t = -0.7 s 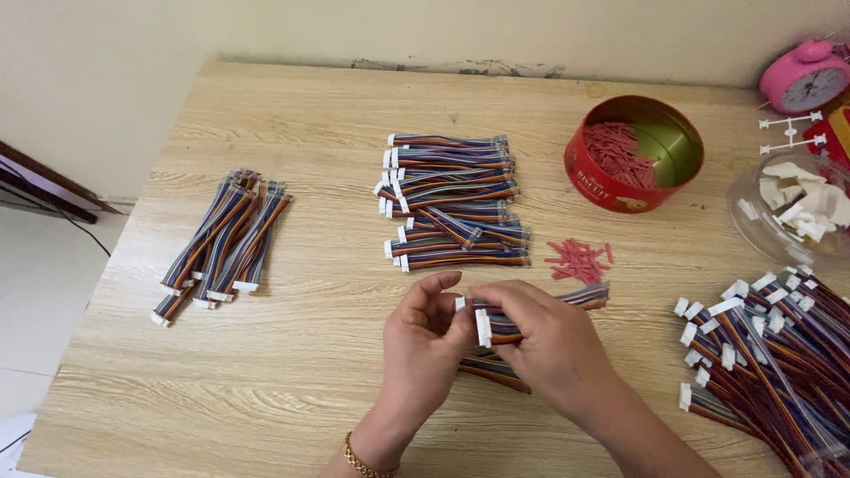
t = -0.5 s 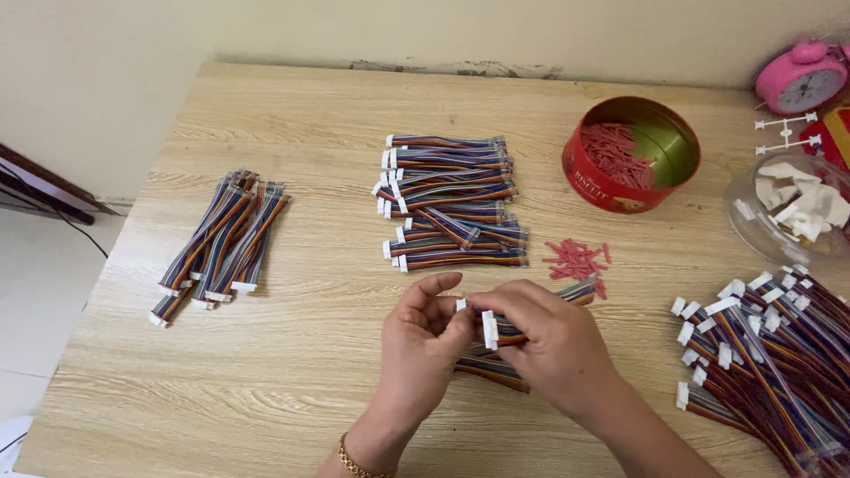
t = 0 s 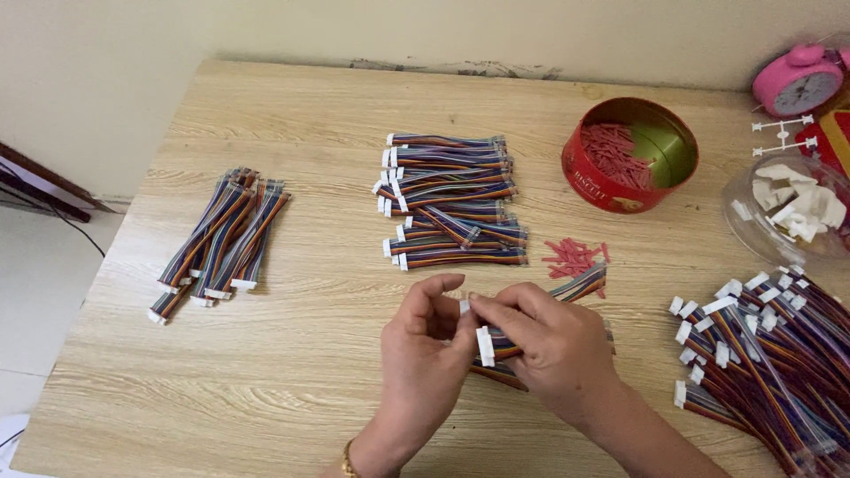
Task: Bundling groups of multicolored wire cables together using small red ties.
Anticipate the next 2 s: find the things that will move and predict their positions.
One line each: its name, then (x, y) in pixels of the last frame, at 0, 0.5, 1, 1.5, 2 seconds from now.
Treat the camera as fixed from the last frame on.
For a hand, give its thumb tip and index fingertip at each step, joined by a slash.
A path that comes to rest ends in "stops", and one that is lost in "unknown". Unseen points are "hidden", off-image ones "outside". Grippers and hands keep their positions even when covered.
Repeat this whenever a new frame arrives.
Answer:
left hand: (475, 316)/(463, 283) (467, 311)/(477, 295) (468, 310)/(476, 303) stops

